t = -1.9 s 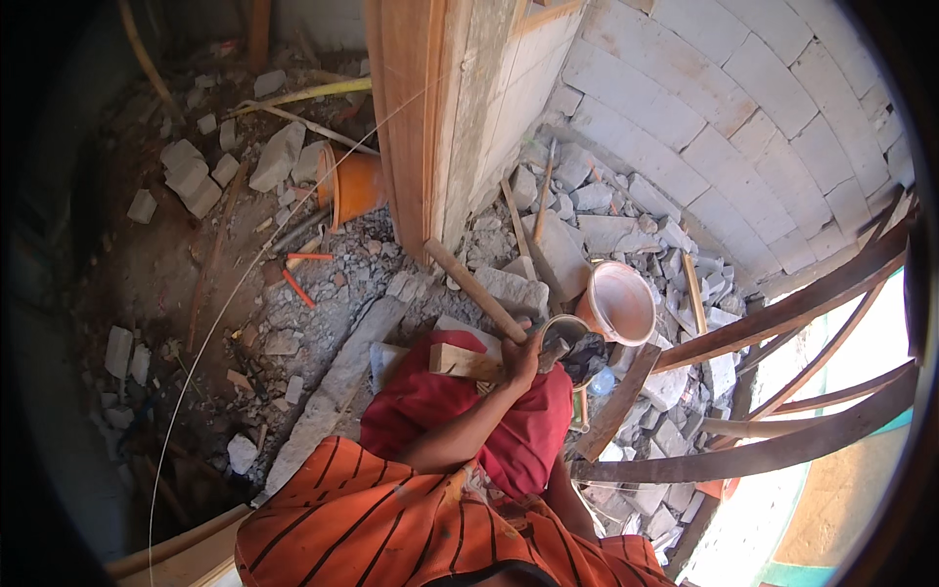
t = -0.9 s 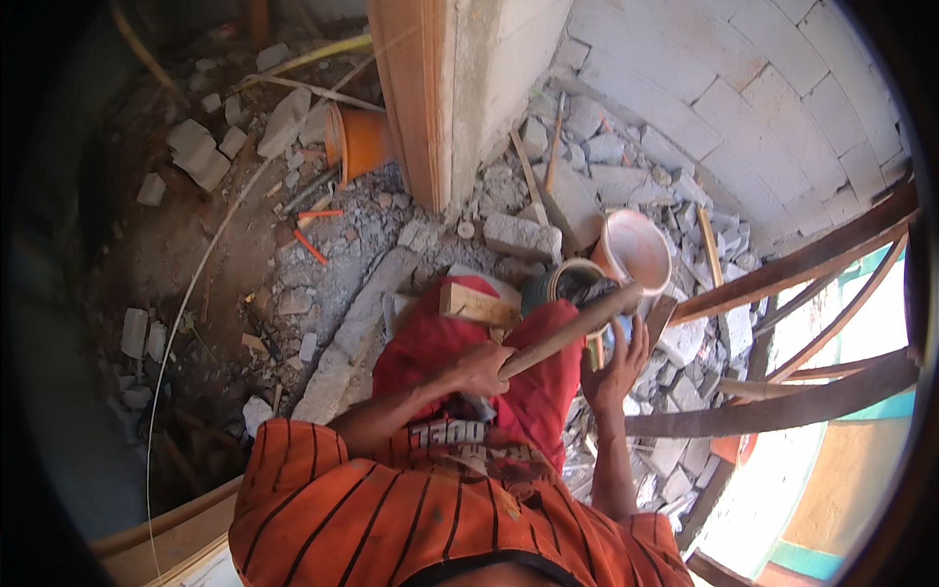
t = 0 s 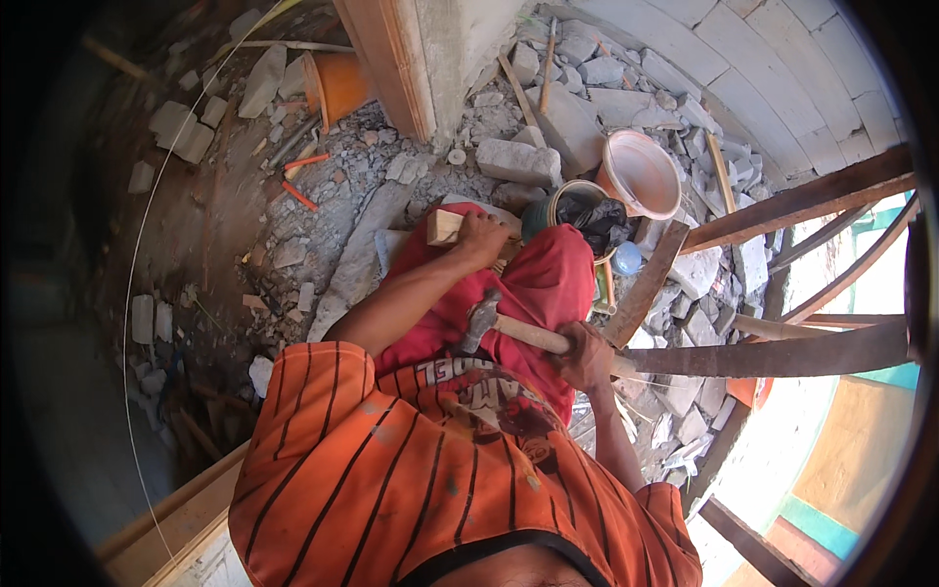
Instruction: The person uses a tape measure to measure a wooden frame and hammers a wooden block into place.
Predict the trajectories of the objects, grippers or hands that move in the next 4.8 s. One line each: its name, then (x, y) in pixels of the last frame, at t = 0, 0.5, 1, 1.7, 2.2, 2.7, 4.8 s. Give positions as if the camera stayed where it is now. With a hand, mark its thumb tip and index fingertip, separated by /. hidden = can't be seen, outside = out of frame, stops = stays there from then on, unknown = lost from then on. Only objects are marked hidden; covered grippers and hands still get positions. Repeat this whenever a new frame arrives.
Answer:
hammer with wooden handle: (531, 335) (536, 321) (544, 320) (538, 320) (533, 317) (544, 313) (630, 184)
short wooden block: (458, 232) (454, 171) (526, 151) (575, 74) (556, 16) (498, 11) outside
left hand: (491, 250)/(500, 228) (446, 178)/(474, 140) (536, 154)/(521, 103) (612, 93)/(576, 19) (585, 54)/(638, 3) (512, 40)/(582, 16) (535, 25)/outside
right hand: (550, 353)/(562, 336) (550, 351)/(564, 338) (547, 351)/(564, 337) (547, 348)/(563, 336) (546, 348)/(561, 334) (547, 344)/(563, 334) (592, 201)/(610, 182)

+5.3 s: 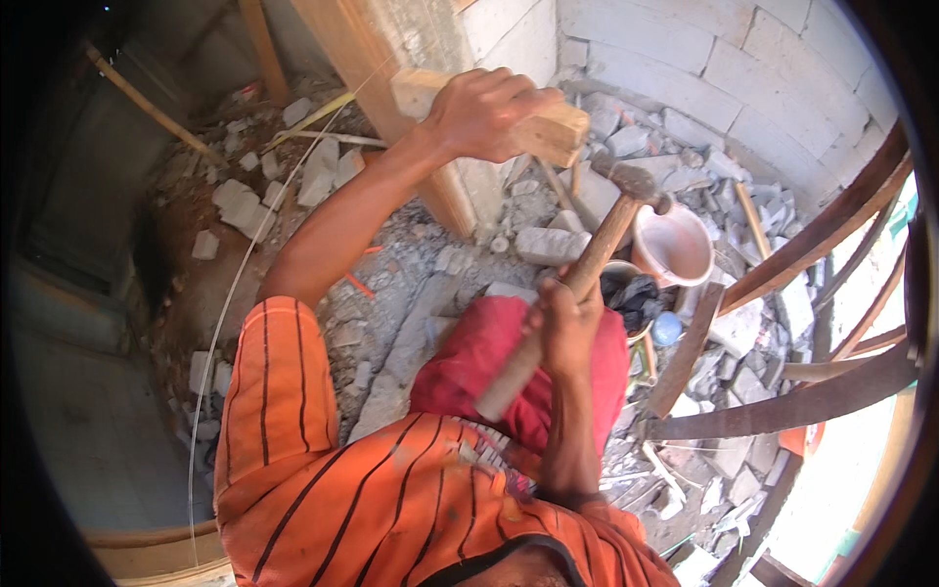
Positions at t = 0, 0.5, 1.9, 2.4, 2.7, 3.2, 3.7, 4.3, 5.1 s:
hammer with wooden handle: (581, 279) (630, 298) (566, 297) (691, 315) (679, 329) (662, 400) (554, 453) stops
short wooden block: (493, 116) (494, 109) (518, 131) (492, 117) (501, 112) (520, 164) (499, 358) (492, 349) (492, 349)
green tape measure with yellow blade: hidden hidden hidden hidden hidden hidden (629, 384) (629, 384) (625, 416)
left hand: (531, 124)/(556, 84) (526, 123)/(553, 86) (542, 127)/(553, 89) (521, 132)/(552, 92) (534, 126)/(557, 81) (562, 191)/(578, 126) (511, 377)/(511, 328) (555, 573)/(593, 574) (456, 212)/(402, 190)
right hand: (575, 283)/(584, 273) (615, 306)/(633, 288) (581, 264)/(593, 255) (687, 328)/(693, 301) (720, 318)/(723, 313) (624, 436)/(631, 422) (604, 445)/(600, 439) (602, 411)/(624, 402) (612, 433)/(625, 412)

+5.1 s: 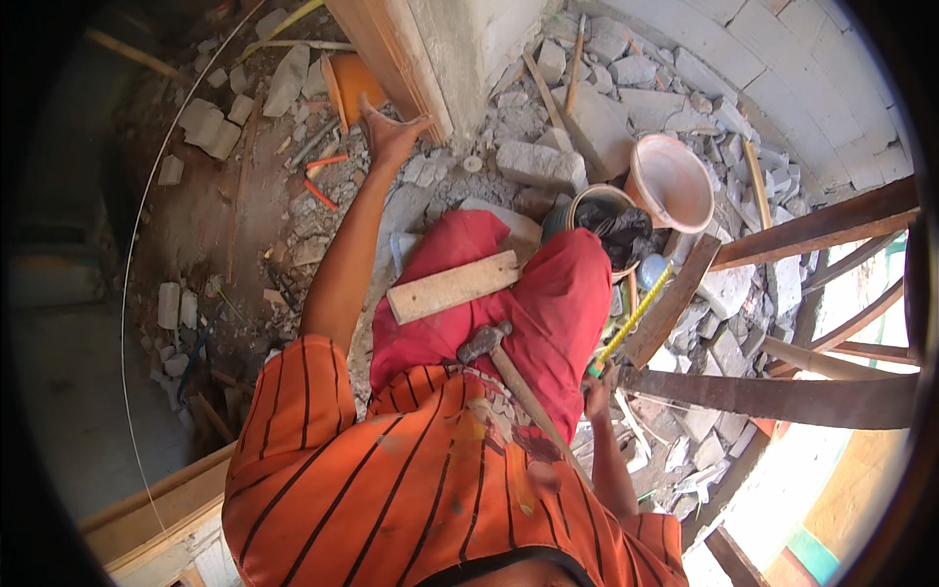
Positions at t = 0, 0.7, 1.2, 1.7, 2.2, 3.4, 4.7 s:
green tape measure with yellow blade: (602, 361) (646, 306) (621, 205) (598, 212) stops
left hand: (433, 115)/(372, 89) (440, 100)/(367, 62) (445, 100)/(372, 80) (502, 179)/(477, 161) (496, 175)/(478, 161) stops
right hand: (586, 377)/(601, 355) (639, 338)/(650, 293) (613, 235)/(617, 187) (585, 242)/(601, 191) stops

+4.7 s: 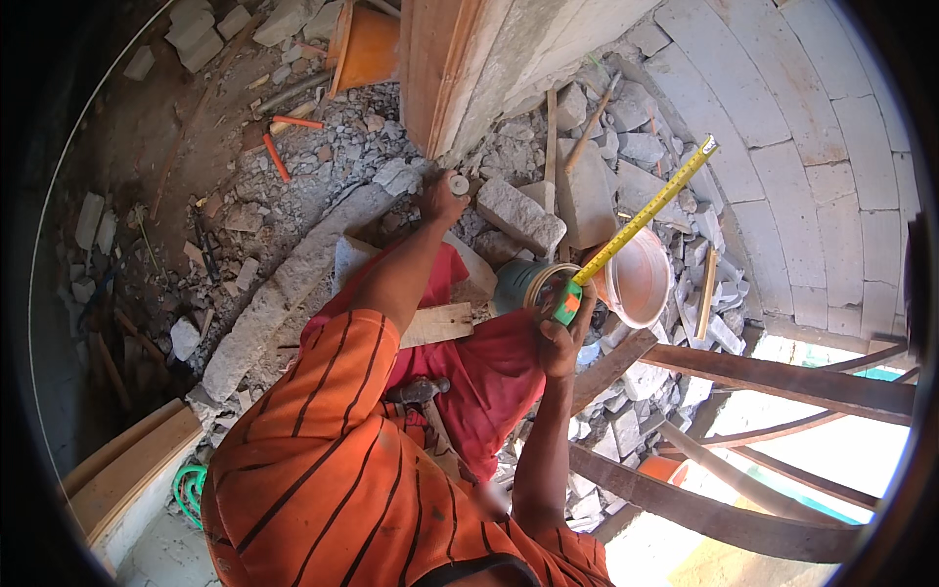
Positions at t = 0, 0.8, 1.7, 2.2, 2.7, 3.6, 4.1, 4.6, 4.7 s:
green tape measure with yellow blade: (568, 299) (567, 298) (574, 298) (577, 269) (571, 257) (563, 253) stops
left hand: (467, 198)/(454, 173) (457, 204)/(443, 175) (462, 101)/(400, 12) (463, 97)/(390, 13) (459, 99)/(390, 12) (463, 93)/(392, 6) stops
right hand: (548, 326)/(575, 275) (546, 325)/(576, 272) (567, 328)/(573, 271) (578, 292)/(570, 255) (572, 281)/(565, 248) (567, 275)/(556, 243) stops

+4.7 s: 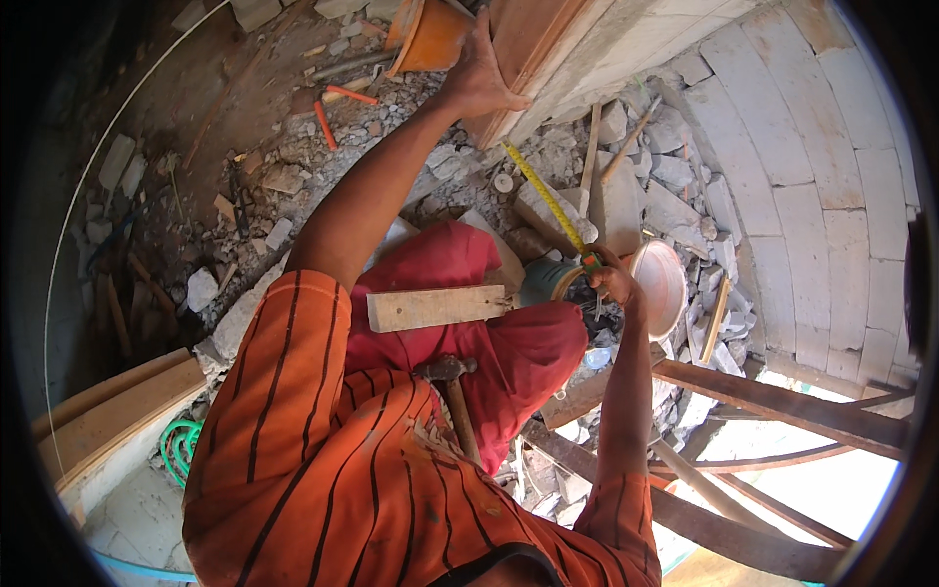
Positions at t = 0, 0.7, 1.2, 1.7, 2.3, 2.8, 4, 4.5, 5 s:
left hand: (532, 96)/(477, 7) (529, 98)/(480, 6) (530, 96)/(483, 2) (530, 97)/(483, 5) (530, 98)/(479, 13) (491, 169)/(463, 135) (504, 199)/(495, 174) stops

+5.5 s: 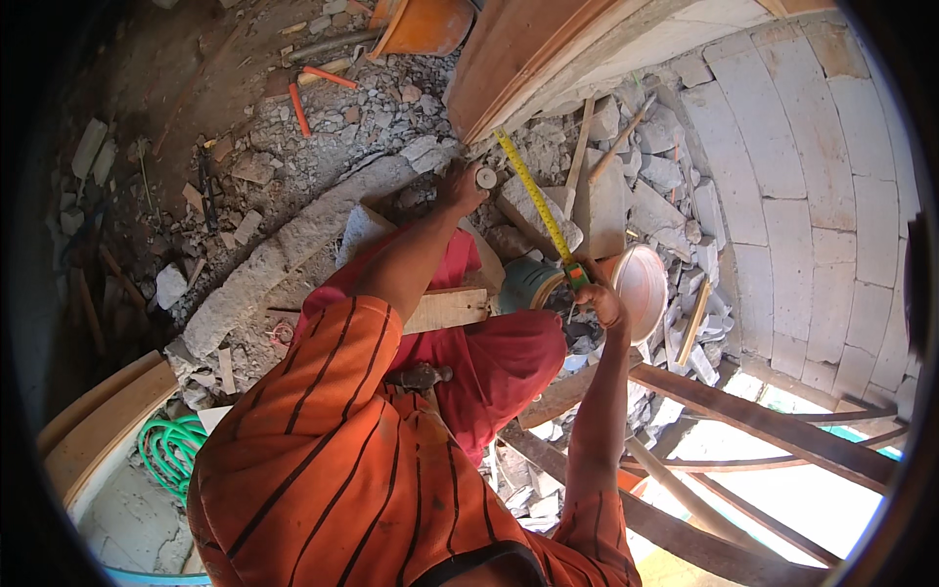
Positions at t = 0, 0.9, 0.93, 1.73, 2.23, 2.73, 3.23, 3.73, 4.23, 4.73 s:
left hand: (487, 194)/(478, 165) (487, 194)/(477, 164) (486, 194)/(476, 164) (485, 194)/(477, 165) (486, 194)/(477, 164) (487, 195)/(477, 164) (486, 194)/(475, 164) (470, 189)/(467, 161) (487, 136)/(450, 58) (488, 136)/(458, 54)

